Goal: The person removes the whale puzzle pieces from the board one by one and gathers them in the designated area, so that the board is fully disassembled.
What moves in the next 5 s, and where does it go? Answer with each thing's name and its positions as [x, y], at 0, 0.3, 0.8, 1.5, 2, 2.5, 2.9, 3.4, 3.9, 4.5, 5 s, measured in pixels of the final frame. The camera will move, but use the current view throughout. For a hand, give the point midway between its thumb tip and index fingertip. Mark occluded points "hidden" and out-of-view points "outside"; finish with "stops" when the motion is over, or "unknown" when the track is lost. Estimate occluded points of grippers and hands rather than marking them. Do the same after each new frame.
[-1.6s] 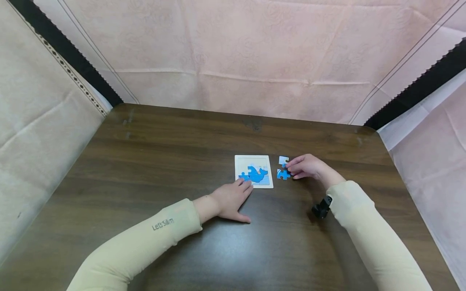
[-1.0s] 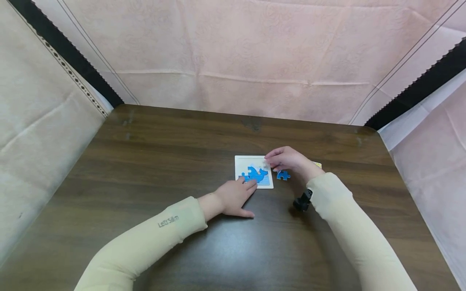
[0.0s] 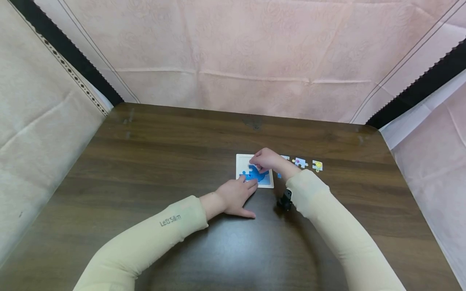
blue whale-body puzzle piece: [253, 170] [254, 170] [254, 169] [254, 166] [270, 163] [292, 168] [300, 176] stops
right hand: [248, 163] [251, 161] [250, 164] [252, 161] [271, 156] [293, 162] [300, 169] [300, 169] [304, 165] [278, 160] [265, 165]

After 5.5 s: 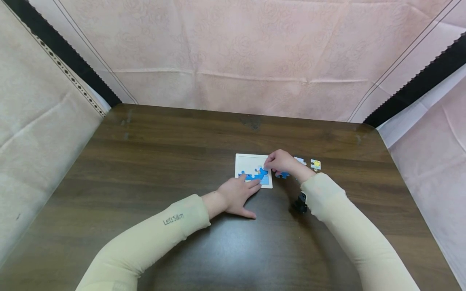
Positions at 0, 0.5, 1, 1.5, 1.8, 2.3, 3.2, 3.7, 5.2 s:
blue and white whale-tail puzzle piece: [262, 171] [263, 171] [263, 168] [282, 165] [295, 167] [315, 172] [320, 179] stops
right hand: [262, 167] [262, 168] [262, 163] [282, 161] [296, 164] [316, 167] [320, 176] [322, 172] [241, 167]

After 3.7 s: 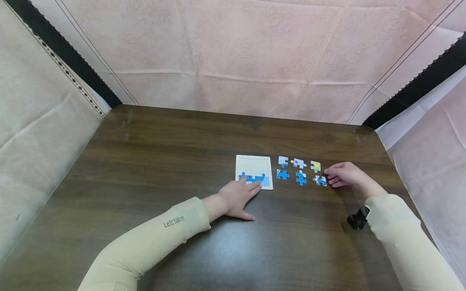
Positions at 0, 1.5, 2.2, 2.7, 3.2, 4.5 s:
blue whale-head corner puzzle piece: [243, 176] [243, 176] [242, 177] [242, 177] [242, 177] [278, 168]
right hand: [322, 173] [242, 168] [239, 171] [239, 173] [238, 174] [277, 162]

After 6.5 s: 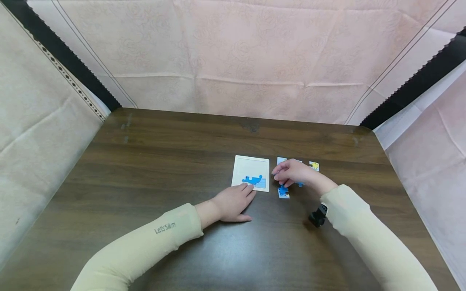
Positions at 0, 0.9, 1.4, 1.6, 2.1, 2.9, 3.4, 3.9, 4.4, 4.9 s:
blue whale-belly edge puzzle piece: [251, 181] [251, 181] [252, 182] [252, 182] [251, 182] [251, 181] [259, 176] [272, 177] [285, 181] [300, 188]
left hand: [253, 205] [264, 210] stops
right hand: [272, 177] [252, 171] [247, 176] [247, 177] [246, 178] [248, 178] [257, 172] [270, 173] [282, 177] [297, 184]

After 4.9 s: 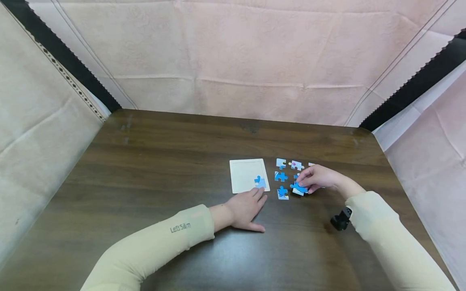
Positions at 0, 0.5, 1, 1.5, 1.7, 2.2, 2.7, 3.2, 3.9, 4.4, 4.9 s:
light blue corner puzzle piece: [260, 182] [260, 182] [260, 182] [260, 182] [260, 182] [260, 182] [260, 182] [259, 180] [296, 177] [320, 187] [324, 195]
left hand: [265, 213] [264, 213] [265, 213] [264, 213] [264, 212] [246, 202] unknown
right hand: [296, 185] [298, 190] [298, 189] [283, 177] [267, 176] [258, 179] [258, 183] [259, 178] [297, 175] [321, 185] [325, 191]

